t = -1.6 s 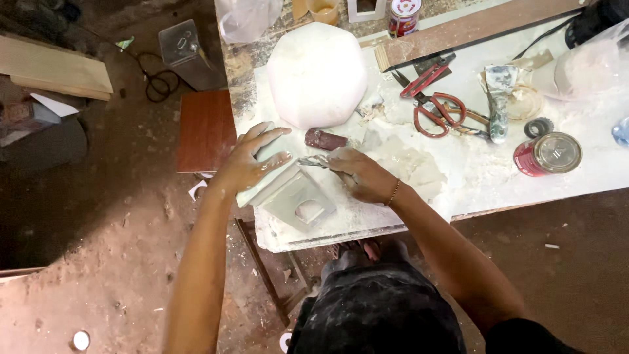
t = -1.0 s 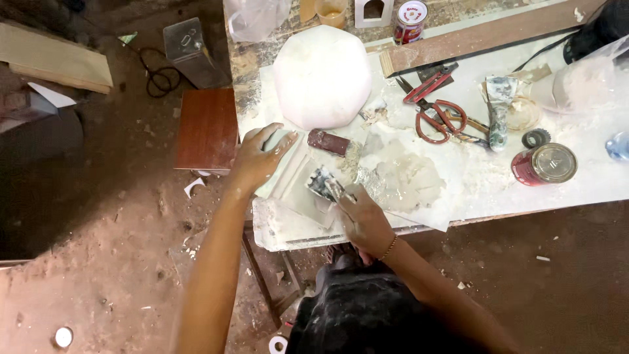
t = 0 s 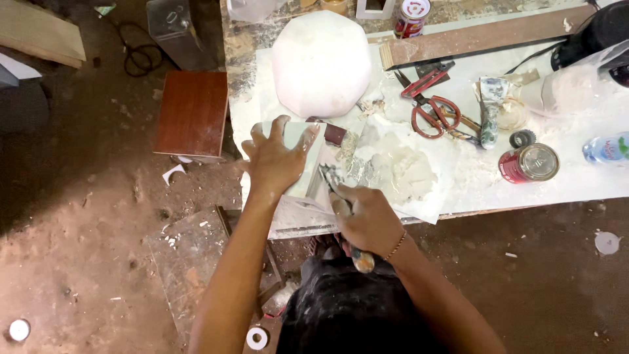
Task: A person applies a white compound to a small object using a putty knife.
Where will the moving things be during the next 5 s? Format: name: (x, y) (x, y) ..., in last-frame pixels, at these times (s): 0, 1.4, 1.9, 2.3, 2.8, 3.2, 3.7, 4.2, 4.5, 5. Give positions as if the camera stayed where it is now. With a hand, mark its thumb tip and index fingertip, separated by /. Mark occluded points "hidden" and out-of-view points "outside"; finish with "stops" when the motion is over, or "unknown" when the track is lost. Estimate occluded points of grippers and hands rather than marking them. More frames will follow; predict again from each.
small white model tower with arched openings: (303, 169) (300, 170) (300, 171) (306, 164) (313, 173) (283, 177) (292, 173) (277, 167) (284, 170) (284, 171)
plaster-covered putty knife: (343, 211) (346, 262) (400, 235) (417, 245) (416, 242) (396, 234) (356, 231) (349, 214) (357, 189) (378, 205)
left hand: (316, 126)/(287, 118) (298, 123)/(274, 118) (317, 125)/(311, 103) (306, 156)/(302, 98) (303, 201)/(302, 113) (308, 158)/(243, 118) (309, 139)/(286, 109) (289, 125)/(275, 103) (303, 139)/(286, 111) (305, 141)/(287, 114)
right hand: (338, 203)/(338, 203) (335, 251)/(310, 235) (401, 223)/(377, 202) (419, 226)/(395, 236) (421, 233)/(407, 212) (402, 228)/(389, 207) (359, 218)/(352, 202) (356, 196)/(346, 184) (355, 166)/(345, 166) (370, 184)/(357, 194)

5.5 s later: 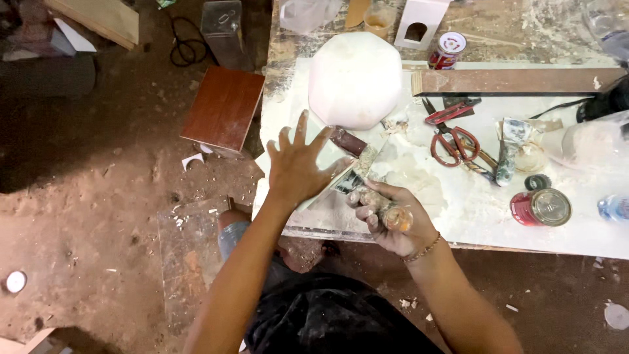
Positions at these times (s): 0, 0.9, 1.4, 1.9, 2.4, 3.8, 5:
small white model tower with arched openings: (314, 177) (315, 174) (316, 177) (313, 175) (311, 174) (308, 160) (306, 168)
plaster-covered putty knife: (374, 201) (391, 231) (390, 238) (372, 241) (344, 233) (350, 209) (372, 188)
left hand: (347, 159)/(329, 131) (346, 160)/(328, 133) (349, 159)/(330, 131) (349, 160)/(330, 132) (349, 159)/(332, 129) (344, 136)/(326, 112) (339, 143)/(323, 116)
right hand: (367, 182)/(355, 194) (389, 208)/(374, 232) (382, 215)/(359, 242) (366, 217)/(355, 240) (361, 280)/(345, 218) (363, 201)/(337, 201) (372, 171)/(360, 193)

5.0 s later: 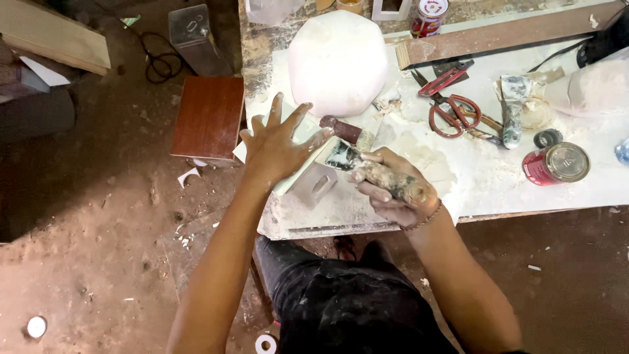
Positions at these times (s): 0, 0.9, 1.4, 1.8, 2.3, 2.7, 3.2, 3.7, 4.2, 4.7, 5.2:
small white model tower with arched openings: (300, 165) (311, 163) (308, 161) (307, 163) (307, 164) (306, 165) (290, 157) (286, 153) (285, 153) (290, 156) (291, 157)
plaster-covered putty knife: (374, 174) (357, 235) (354, 238) (348, 229) (355, 228) (380, 226) (358, 170) (350, 187) (351, 203) (342, 214) (343, 226)
left hand: (330, 132)/(309, 106) (344, 143)/(318, 114) (341, 138)/(314, 112) (343, 143)/(317, 113) (345, 143)/(316, 113) (343, 141)/(314, 112) (316, 120)/(295, 98) (320, 121)/(299, 99) (319, 122)/(297, 100) (322, 129)/(302, 103) (323, 127)/(302, 101)
right hand: (370, 156)/(362, 182) (351, 204)/(334, 233) (350, 214)/(340, 242) (363, 217)/(338, 211) (373, 253)/(346, 207) (383, 229)/(368, 206) (358, 155)/(347, 173) (342, 168)/(335, 190) (340, 171)/(332, 203) (334, 192)/(327, 220) (341, 202)/(324, 233)

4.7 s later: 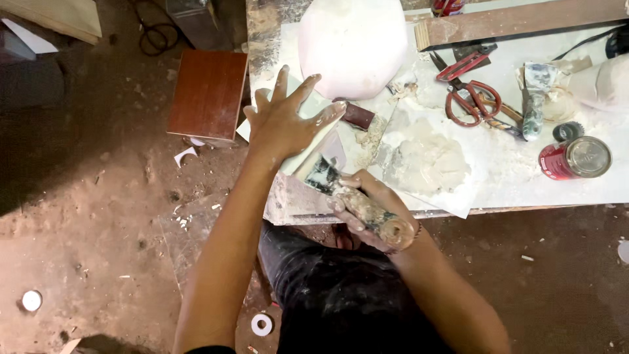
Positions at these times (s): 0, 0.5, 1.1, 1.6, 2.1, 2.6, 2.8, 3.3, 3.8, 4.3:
small white model tower with arched openings: (305, 138) (306, 139) (298, 143) (294, 133) (294, 134) (294, 139) (296, 139) (292, 130) stops
plaster-covered putty knife: (356, 202) (359, 215) (364, 179) (323, 171) (329, 156) (337, 149) (341, 155) (320, 173) (322, 178) (337, 162)
left hand: (343, 110)/(318, 80) (344, 108)/(319, 78) (320, 93)/(302, 69) (326, 98)/(305, 74) (330, 99)/(308, 72) (327, 100)/(306, 73) (325, 97)/(304, 74) (327, 95)/(303, 68) (333, 98)/(308, 70) (328, 93)/(302, 68)
right hand: (347, 178)/(339, 207) (359, 189)/(339, 221) (355, 184)/(347, 191) (314, 182)/(312, 167) (320, 166)/(319, 153) (329, 155)/(329, 147) (332, 161)/(330, 151) (310, 179)/(309, 171) (310, 184)/(307, 170) (328, 167)/(328, 153)

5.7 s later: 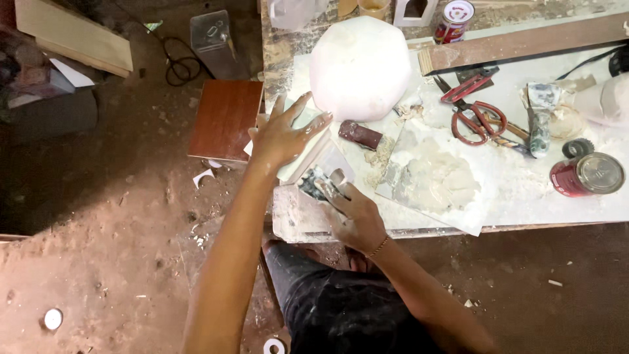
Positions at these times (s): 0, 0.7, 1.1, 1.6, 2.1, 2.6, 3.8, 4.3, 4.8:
small white model tower with arched openings: (305, 154) (304, 158) (325, 168) (338, 167) (335, 166) (331, 165) stops
plaster-covered putty knife: (331, 197) (344, 185) (386, 211) (365, 228) (376, 242) (363, 264) (380, 227) stops
left hand: (333, 118)/(310, 94) (338, 121)/(314, 96) (360, 137)/(329, 108) (373, 147)/(341, 117) stops
right hand: (325, 206)/(322, 193) (334, 189)/(340, 193) (377, 195)/(372, 181) (361, 208)/(358, 198) (369, 220)/(368, 211) (351, 237)/(343, 251) (373, 201)/(370, 195) (380, 207)/(372, 201) (373, 206)/(365, 218)

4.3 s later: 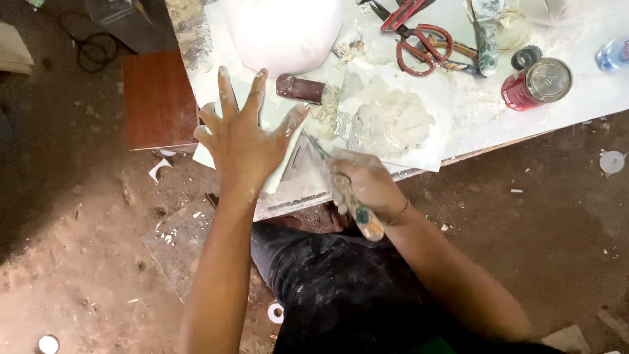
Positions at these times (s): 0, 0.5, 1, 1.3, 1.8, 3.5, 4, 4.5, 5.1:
small white model tower with arched openings: (265, 136) (264, 135) (265, 131) (265, 136) (266, 135) (265, 130) (241, 134) (236, 135) (233, 138)
plaster-covered putty knife: (344, 188) (339, 192) (331, 216) (345, 186) (332, 215) (356, 224) (381, 213) (338, 184) (324, 123)
left hand: (304, 106)/(262, 71) (303, 106)/(262, 71) (302, 103)/(261, 68) (303, 106)/(261, 72) (305, 107)/(263, 71) (318, 122)/(261, 62) (244, 94)/(216, 53) (211, 62)/(211, 50) (229, 66)/(215, 50)
right hand: (334, 165)/(326, 160) (325, 167)/(320, 181) (313, 194)/(302, 186) (325, 164)/(329, 143) (309, 196)/(308, 179) (325, 196)/(305, 190) (373, 193)/(353, 193) (328, 163)/(314, 155) (306, 125)/(298, 103)

